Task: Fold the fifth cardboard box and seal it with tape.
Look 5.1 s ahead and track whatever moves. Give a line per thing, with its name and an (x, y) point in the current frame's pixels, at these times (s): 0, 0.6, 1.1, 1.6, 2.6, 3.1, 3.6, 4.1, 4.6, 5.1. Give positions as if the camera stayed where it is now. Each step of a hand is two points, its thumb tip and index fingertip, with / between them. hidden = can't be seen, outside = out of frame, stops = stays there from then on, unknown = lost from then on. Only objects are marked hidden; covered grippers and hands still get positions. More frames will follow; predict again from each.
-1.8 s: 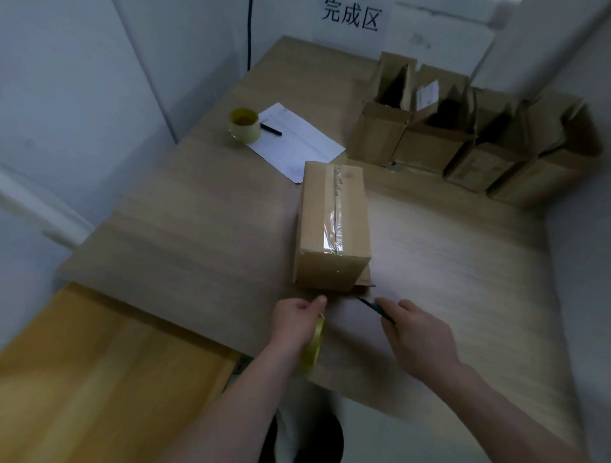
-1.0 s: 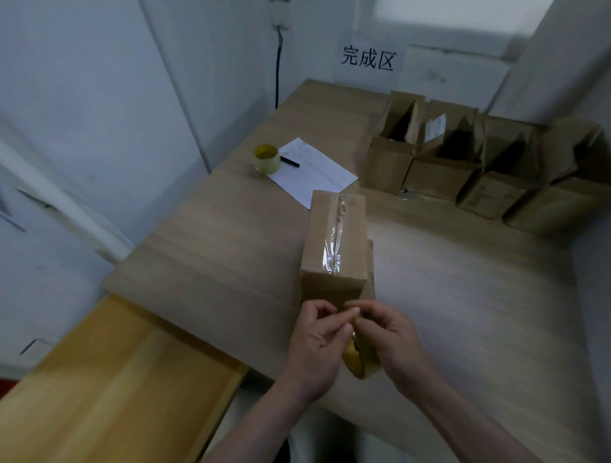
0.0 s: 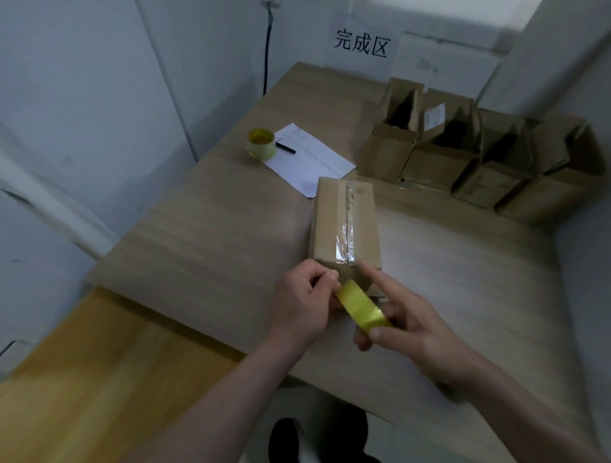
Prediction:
narrow yellow tape roll: (364, 309) (402, 270) (389, 275) (389, 273) (409, 265) (417, 263) stops
green utility knife: (446, 389) (446, 389) (446, 389) (446, 389) (446, 389) (430, 356) (414, 320) (408, 312) (423, 332) (441, 362)
left hand: (332, 272)/(335, 286) (313, 256)/(313, 268) (311, 261)/(315, 271) (348, 268)/(347, 250) (399, 267)/(411, 254) (395, 267)/(403, 260) (399, 268)/(404, 259) (400, 265)/(403, 257) (400, 266)/(403, 256) (399, 267)/(403, 261)
right hand: (368, 334)/(362, 264) (384, 267)/(383, 238) (375, 278)/(371, 253) (370, 276)/(366, 248) (396, 271)/(402, 260) (426, 371)/(432, 350) (410, 330)/(407, 310) (407, 322)/(403, 302) (420, 340)/(427, 324) (393, 266)/(396, 244)

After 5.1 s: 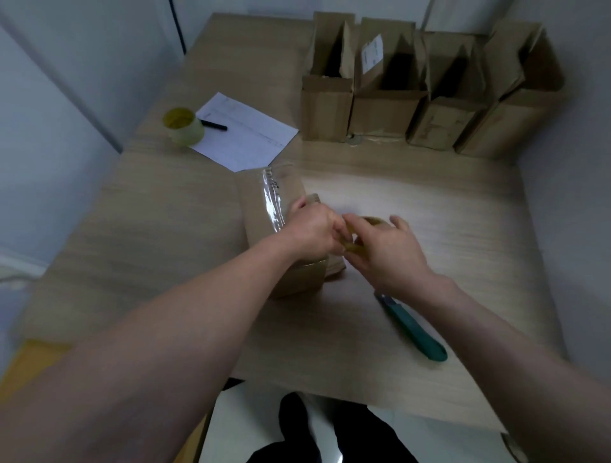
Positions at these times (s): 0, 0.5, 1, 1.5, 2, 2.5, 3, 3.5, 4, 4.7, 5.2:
taped brown cardboard box: (281, 229) (274, 227) (271, 227) (240, 252) (239, 236) (231, 227) (231, 227) (231, 227) (231, 227) (235, 243) (232, 259)
narrow yellow tape roll: (366, 236) (367, 230) (368, 225) (355, 235) (313, 246) (292, 310) (278, 312) (299, 242) (292, 241) (299, 254) (315, 268)
left hand: (349, 247)/(353, 239) (337, 252)/(327, 229) (323, 259)/(337, 232) (203, 274)/(235, 234) (245, 273)/(265, 221) (272, 289)/(274, 285) (230, 276)/(233, 287) (217, 264)/(219, 273) (211, 255)/(193, 259) (273, 272)/(263, 237) (294, 275)/(295, 224)
right hand: (341, 249)/(341, 222) (339, 251)/(338, 254) (365, 232)/(360, 235) (356, 242)/(351, 248) (314, 249)/(308, 255) (275, 293)/(270, 301) (293, 304)/(264, 262) (281, 249)/(266, 215) (274, 246)/(265, 223) (279, 267)/(275, 250) (310, 277)/(309, 262)

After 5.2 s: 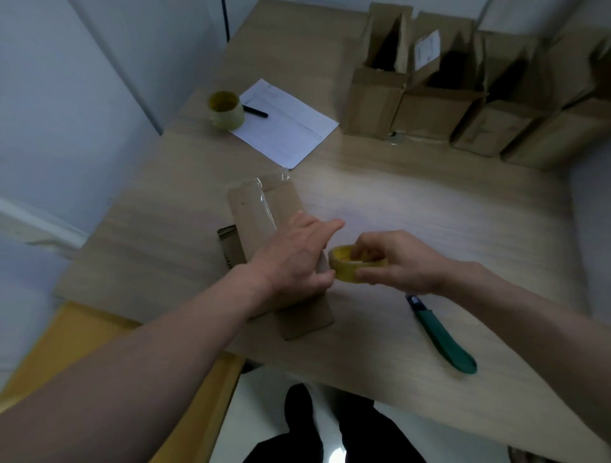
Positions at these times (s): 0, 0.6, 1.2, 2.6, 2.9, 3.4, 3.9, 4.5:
narrow yellow tape roll: (357, 263) (370, 238) (371, 232) (356, 249) (376, 267) (415, 274) (450, 280) (438, 294)
green utility knife: (441, 335) (441, 335) (389, 311) (420, 330) stops
left hand: (334, 269)/(338, 218) (348, 248)/(356, 238) (354, 249)/(355, 237) (338, 246)/(342, 233) (330, 242)/(340, 232) (325, 255)/(305, 228) (310, 290)/(291, 242) (287, 262)/(289, 246)
right hand: (351, 272)/(351, 257) (395, 246)/(410, 231) (382, 319)/(376, 295) (349, 248)/(339, 232) (363, 249)/(366, 254) (417, 273)/(424, 277) (417, 289)/(421, 284) (301, 254)/(300, 234)

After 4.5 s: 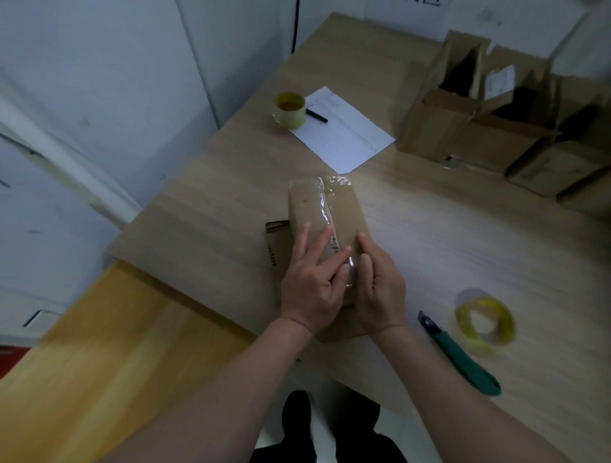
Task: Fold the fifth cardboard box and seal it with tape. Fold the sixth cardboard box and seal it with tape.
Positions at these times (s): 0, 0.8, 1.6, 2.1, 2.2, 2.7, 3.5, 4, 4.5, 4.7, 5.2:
taped brown cardboard box: (327, 246) (345, 245) (346, 237) (336, 235) (337, 242) (349, 234) (560, 190) outside outside outside outside
left hand: (344, 261)/(345, 247) (347, 287)/(347, 256) (290, 209)/(298, 224) (246, 197)/(278, 212) (273, 207)/(282, 223) (281, 231)/(284, 222) (470, 199)/(472, 165) outside outside outside (453, 189)/(427, 176)
right hand: (361, 255)/(357, 236) (342, 177)/(348, 183) (400, 197)/(383, 210) (426, 213)/(392, 239) (409, 217)/(390, 238) (421, 217)/(409, 227) (602, 206)/outside outside outside outside (527, 164)/(525, 130)

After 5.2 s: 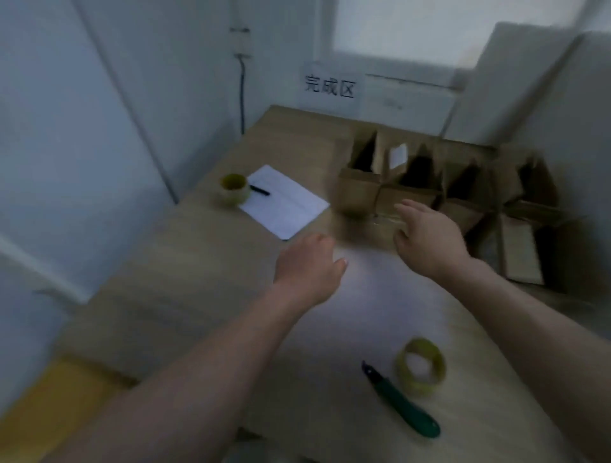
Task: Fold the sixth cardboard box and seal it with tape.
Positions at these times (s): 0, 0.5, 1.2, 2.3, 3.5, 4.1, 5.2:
brown cardboard box with shipping label: hidden outside outside outside outside outside (114, 426)
left hand: (346, 254)/(331, 244) outside unknown
right hand: (398, 229)/(394, 203) (3, 374)/outside unknown

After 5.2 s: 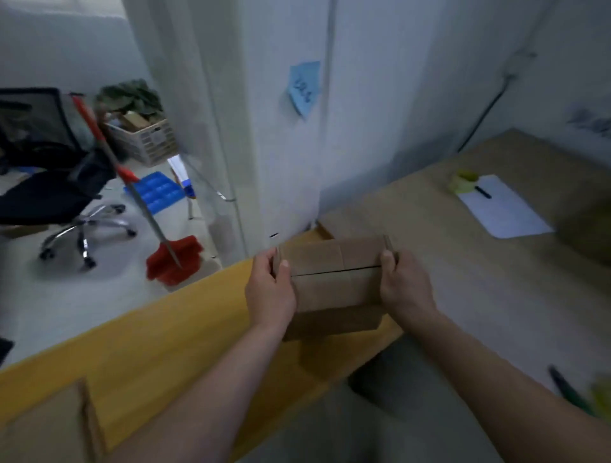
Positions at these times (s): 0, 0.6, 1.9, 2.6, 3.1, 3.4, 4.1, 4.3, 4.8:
narrow yellow tape roll: (602, 395) (602, 395) outside (545, 289) (540, 293) stops
brown cardboard box with shipping label: (334, 286) (506, 298) (519, 285) (521, 278) (515, 280) stops
left hand: (283, 259)/(281, 250) (461, 253)/(457, 250) (509, 287)/(498, 282) (525, 259)/(532, 251) (526, 267)/(542, 265) (526, 267)/(539, 266) (525, 265)/(525, 268) (520, 265)/(534, 263) (519, 266)/(530, 265)
right hand: (387, 247)/(388, 260) (561, 304)/(558, 321) outside (562, 284)/(552, 300) (560, 285)/(551, 301) (558, 285)/(549, 301) (554, 287)/(547, 306) (554, 285)/(548, 304) (556, 284)/(547, 298)

